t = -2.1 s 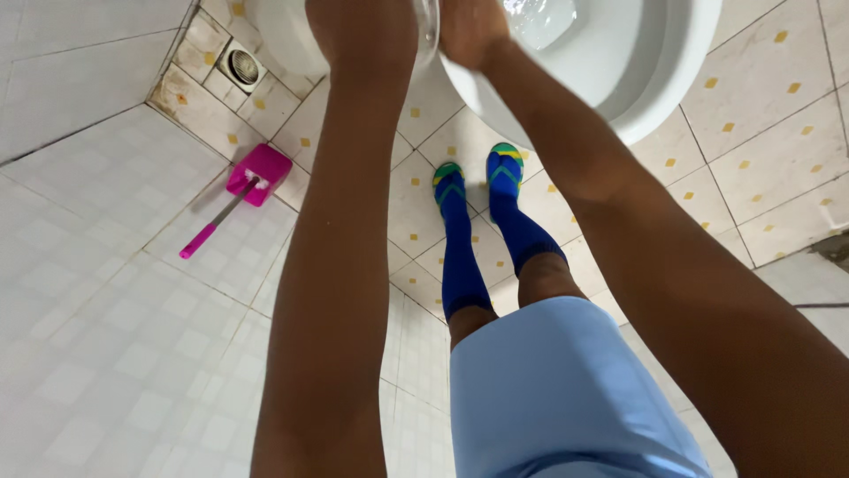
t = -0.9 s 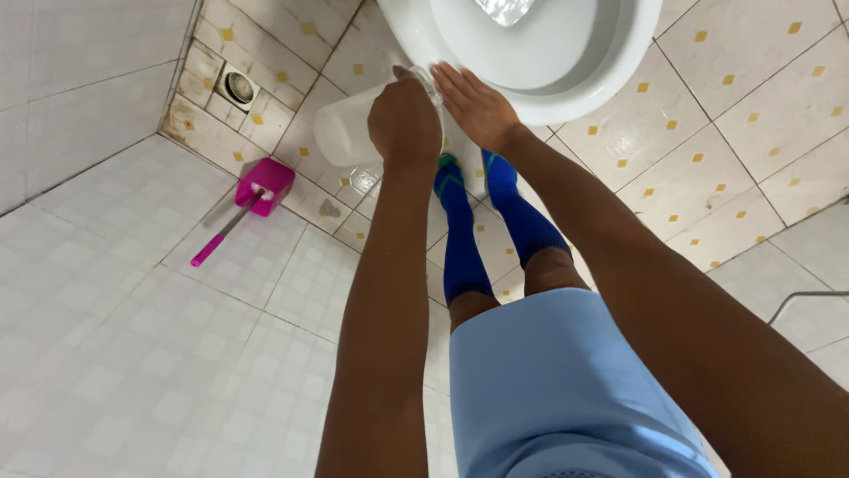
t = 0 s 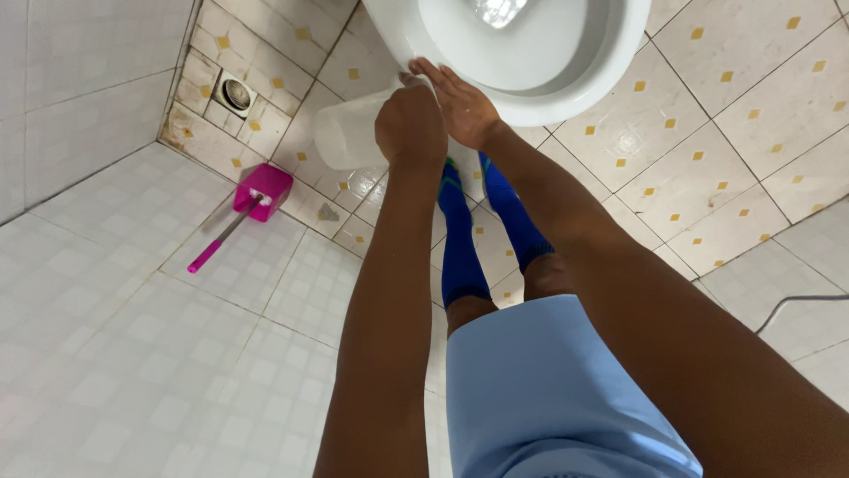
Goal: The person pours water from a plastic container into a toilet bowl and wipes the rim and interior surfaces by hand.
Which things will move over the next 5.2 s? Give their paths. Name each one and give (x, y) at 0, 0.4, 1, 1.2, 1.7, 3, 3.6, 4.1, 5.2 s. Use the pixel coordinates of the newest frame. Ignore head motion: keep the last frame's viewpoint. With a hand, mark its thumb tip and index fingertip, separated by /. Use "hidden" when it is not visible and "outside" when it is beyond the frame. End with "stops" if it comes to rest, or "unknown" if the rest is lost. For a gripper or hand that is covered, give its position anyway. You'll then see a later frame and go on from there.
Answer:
clear plastic container: (374, 129) (386, 130) (412, 131) (421, 130) (439, 135) (514, 111) (481, 130) (643, 77) (826, 37)
left hand: (426, 99)/(397, 73) (440, 101)/(413, 73) (465, 108)/(441, 81) (476, 111)/(450, 79) (497, 111)/(472, 85) (477, 110)/(474, 71) (440, 152)/(434, 108) (584, 108)/(580, 60) outside/(763, 42)
right hand: (432, 110)/(413, 78) (449, 117)/(432, 90) (459, 125)/(446, 94) (487, 134)/(471, 108) (489, 137)/(472, 112) (557, 101)/(580, 65) (534, 94)/(549, 121) (700, 51)/(718, 51) outside

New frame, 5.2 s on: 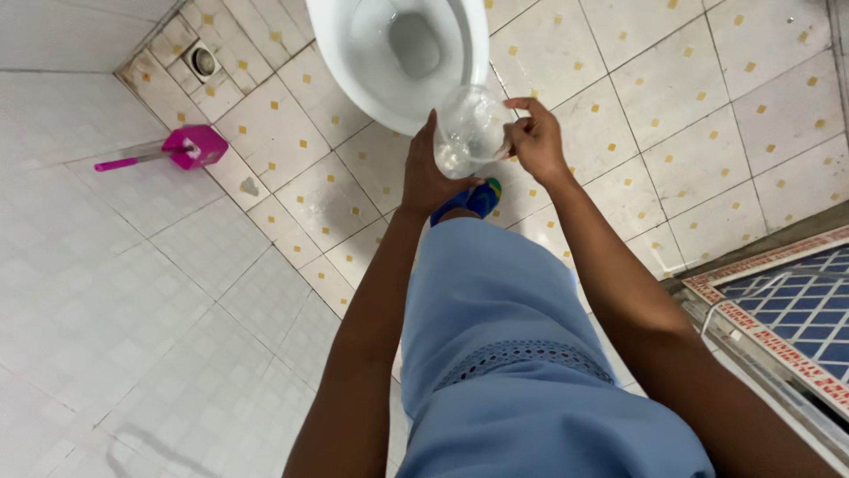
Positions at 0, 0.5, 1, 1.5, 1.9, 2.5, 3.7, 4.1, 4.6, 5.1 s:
clear plastic container: (472, 130) (412, 181) (435, 203) (463, 202) (468, 204) (475, 166) (388, 18) (391, 45) outside outside
left hand: (485, 187)/(432, 112) (427, 214)/(381, 166) (446, 221)/(414, 191) (481, 217)/(431, 196) (481, 221)/(436, 197) (485, 191)/(436, 157) (425, 43)/(353, 23) (430, 47)/(350, 43) outside outside
right hand: (509, 127)/(506, 106) (441, 168)/(438, 156) (462, 174)/(461, 173) (469, 171)/(463, 172) (463, 178)/(462, 180) (469, 145)/(470, 151) unknown

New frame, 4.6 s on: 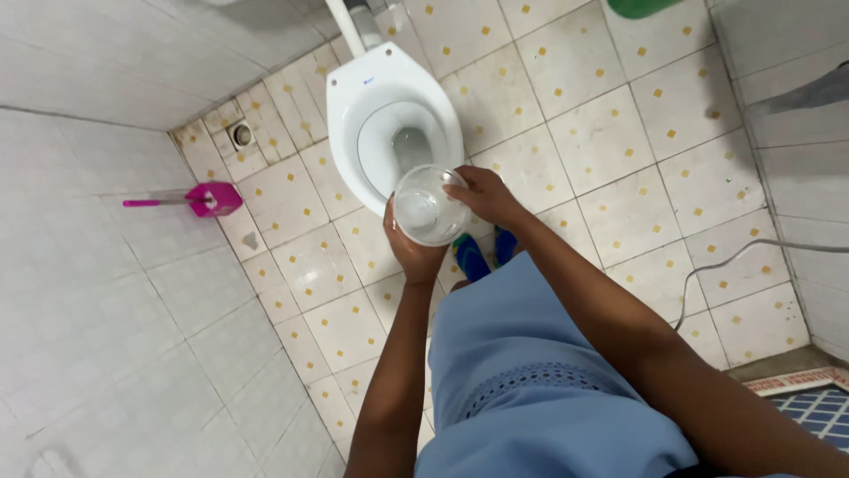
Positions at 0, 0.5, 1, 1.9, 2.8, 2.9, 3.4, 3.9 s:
clear plastic container: (428, 206) (533, 164) (695, 48) outside outside (600, 6) (545, 76) (551, 80)
left hand: (456, 223)/(394, 198) (562, 196)/(501, 149) (703, 109)/(660, 35) outside outside (596, 8)/(575, 14) (572, 32)/(557, 39) (572, 28)/(560, 37)
right hand: (448, 189)/(446, 184) (558, 139)/(553, 128) (730, 23)/(748, 30) outside outside (606, 12)/(613, 16) (550, 73)/(558, 74) (549, 79)/(552, 78)

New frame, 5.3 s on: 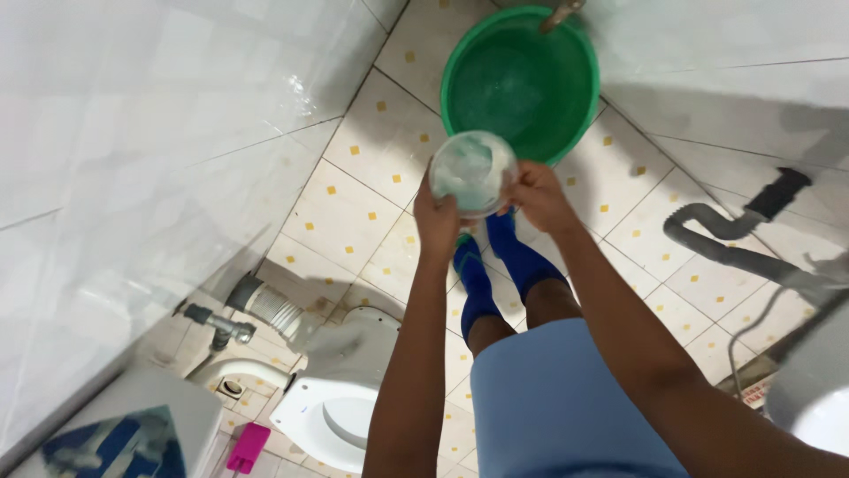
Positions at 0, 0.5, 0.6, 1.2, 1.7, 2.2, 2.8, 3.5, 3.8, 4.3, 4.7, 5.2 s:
clear plastic container: (472, 174) (428, 263) (431, 264) (413, 216) (373, 228) (370, 217) (370, 233) (255, 326) (215, 377) (236, 436) (251, 447) outside
brass tap with handle: (565, 9) (565, 9) (565, 9) outside outside outside outside stops
left hand: (448, 199)/(435, 160) (414, 297)/(401, 251) (417, 298)/(404, 251) (399, 254)/(380, 207) (367, 264)/(343, 225) (365, 260)/(341, 218) (360, 277)/(337, 228) (264, 371)/(225, 323) (230, 413)/(184, 379) (254, 468)/(212, 435) outside/(244, 450) outside
right hand: (503, 188)/(500, 180) (525, 147)/(526, 144) (564, 87)/(563, 97) outside outside outside outside (338, 184)/(348, 187) (195, 349)/(225, 322) (210, 465)/(229, 416) (214, 430)/(240, 390) outside/(238, 452)

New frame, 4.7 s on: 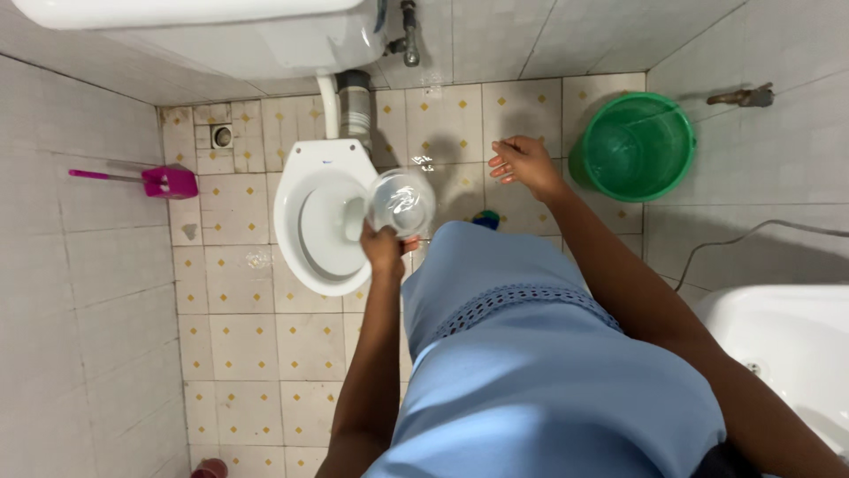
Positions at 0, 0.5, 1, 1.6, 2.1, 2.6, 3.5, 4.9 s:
clear plastic container: (401, 203) (385, 235) (400, 248) (380, 261) (368, 257) (369, 245) (364, 234) (347, 228)
left hand: (391, 234)/(375, 209) (379, 266)/(361, 240) (392, 275)/(377, 248) (370, 288)/(357, 265) (358, 278)/(343, 259) (349, 260)/(342, 238) (349, 250)/(342, 232) (338, 241)/(328, 232)
right hand: (497, 145)/(495, 154) (471, 168)/(467, 170) (411, 232)/(414, 217) (396, 238)/(385, 235) (382, 237)/(373, 234) (390, 218)/(391, 223) (401, 241)/(384, 218) (362, 231)/(345, 210)

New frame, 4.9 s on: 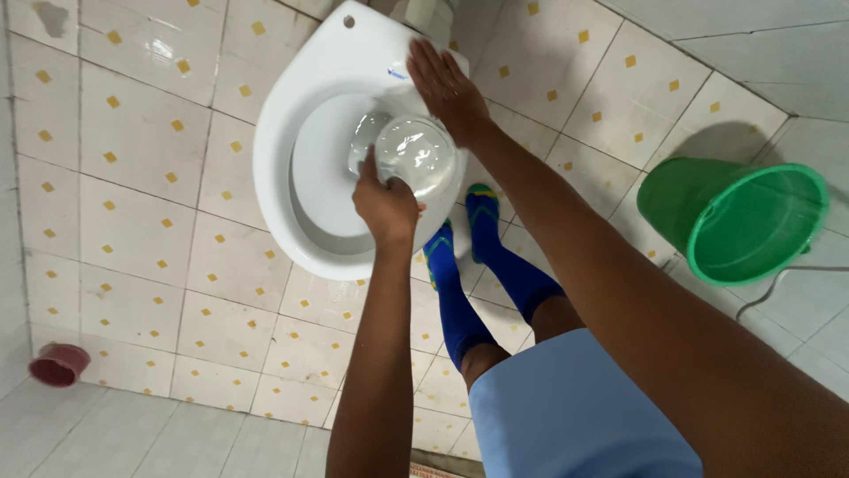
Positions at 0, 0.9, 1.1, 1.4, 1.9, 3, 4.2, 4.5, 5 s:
clear plastic container: (414, 155) (443, 166) (438, 160) (432, 150) (422, 149) (472, 224) (646, 231) (613, 205) (588, 199)
left hand: (389, 184)/(372, 141) (418, 184)/(413, 154) (406, 181)/(399, 142) (398, 177)/(389, 135) (388, 177)/(377, 137) (424, 254)/(418, 201) (568, 187)/(577, 137) (528, 144)/(504, 95) unknown
right hand: (425, 111)/(411, 56) (485, 119)/(457, 81) (468, 95)/(443, 46) (476, 131)/(478, 62) (479, 133)/(473, 78) (516, 214)/(535, 181) (723, 226)/(692, 175) (671, 196)/(641, 141) (656, 179)/(623, 140)

